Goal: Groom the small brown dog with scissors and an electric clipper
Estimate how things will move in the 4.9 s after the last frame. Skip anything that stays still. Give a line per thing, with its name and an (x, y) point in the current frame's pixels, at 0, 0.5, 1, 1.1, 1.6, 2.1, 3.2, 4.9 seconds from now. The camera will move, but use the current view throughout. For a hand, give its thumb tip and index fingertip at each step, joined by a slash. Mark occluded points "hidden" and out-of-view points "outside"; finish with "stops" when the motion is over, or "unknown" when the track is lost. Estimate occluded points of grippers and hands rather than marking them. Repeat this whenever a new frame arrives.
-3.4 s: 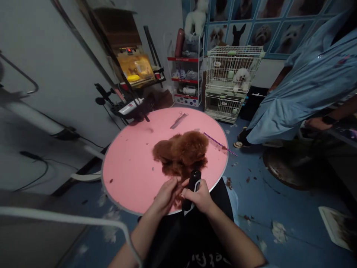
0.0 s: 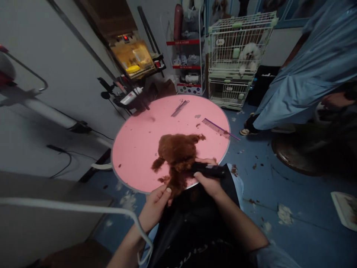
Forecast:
small brown poodle: (177, 153) (189, 144) (202, 141) (204, 140) (203, 150) (203, 153) (203, 150) hidden
black and white electric clipper: (208, 171) (205, 177) (213, 180) (205, 174) (197, 181) (201, 179) (199, 180) (195, 175)
left hand: (173, 185)/(169, 201) (182, 149)/(176, 162) (193, 137)/(191, 151) (195, 137)/(196, 150) (202, 137)/(203, 150) (203, 137)/(205, 150) (193, 142)/(193, 157) unknown
right hand: (196, 173)/(201, 164) (195, 176)/(202, 167) (196, 180)/(208, 167) (191, 175)/(201, 162) (193, 173)/(189, 168) (196, 175)/(189, 172) (196, 183)/(190, 173) (191, 182)/(188, 171)

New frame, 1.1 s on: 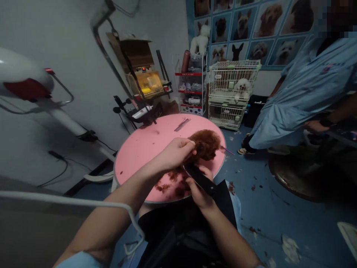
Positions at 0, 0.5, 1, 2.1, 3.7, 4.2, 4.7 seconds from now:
small brown poodle: (201, 147) (200, 155) (199, 158) (200, 154) hidden (195, 156) (192, 159)
black and white electric clipper: (201, 180) (194, 188) (198, 189) (195, 190) (192, 183) (215, 175) (204, 179)
left hand: (194, 145)/(194, 155) (199, 145)/(200, 155) (200, 144)/(201, 155) (193, 148)/(192, 159) unknown
right hand: (188, 180)/(198, 170) (190, 181)/(187, 175) (193, 185)/(187, 182) (192, 193)/(187, 182) (188, 189)/(186, 179) (210, 175)/(213, 173) (208, 173)/(206, 177)

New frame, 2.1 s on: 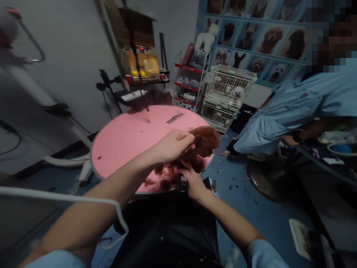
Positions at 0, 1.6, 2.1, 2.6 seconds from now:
small brown poodle: (199, 147) hidden (189, 150) (187, 152)
black and white electric clipper: (184, 183) (182, 176) (206, 171) (194, 173)
right hand: (180, 186)/(177, 174) (178, 181)/(177, 171) (201, 170)/(203, 169) (199, 168)/(195, 172)

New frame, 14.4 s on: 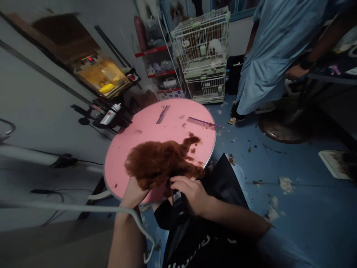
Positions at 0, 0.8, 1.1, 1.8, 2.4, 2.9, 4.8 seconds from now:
black and white electric clipper: (178, 201) (178, 170) (170, 166) (181, 146) (179, 150) (191, 184) (193, 183)
left hand: (153, 176)/(150, 176) (150, 157)/(149, 164) (154, 152)/(154, 158) (153, 152)/(155, 158) (153, 154)/(154, 161) (152, 154)/(153, 162) unknown
right hand: (171, 203)/(170, 192) (163, 177)/(167, 164) (157, 180)/(162, 164) (173, 158)/(176, 145) (170, 161)/(172, 152) (179, 190)/(181, 178) (183, 185)/(190, 173)

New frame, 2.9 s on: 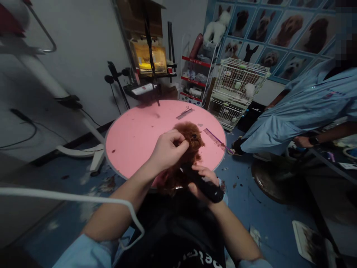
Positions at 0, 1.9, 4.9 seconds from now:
small brown poodle: (186, 155) hidden (162, 144)
black and white electric clipper: (204, 185) (207, 184) (223, 197)
right hand: (189, 185)/(198, 175) (196, 182)/(205, 175) (221, 180)/(217, 186)

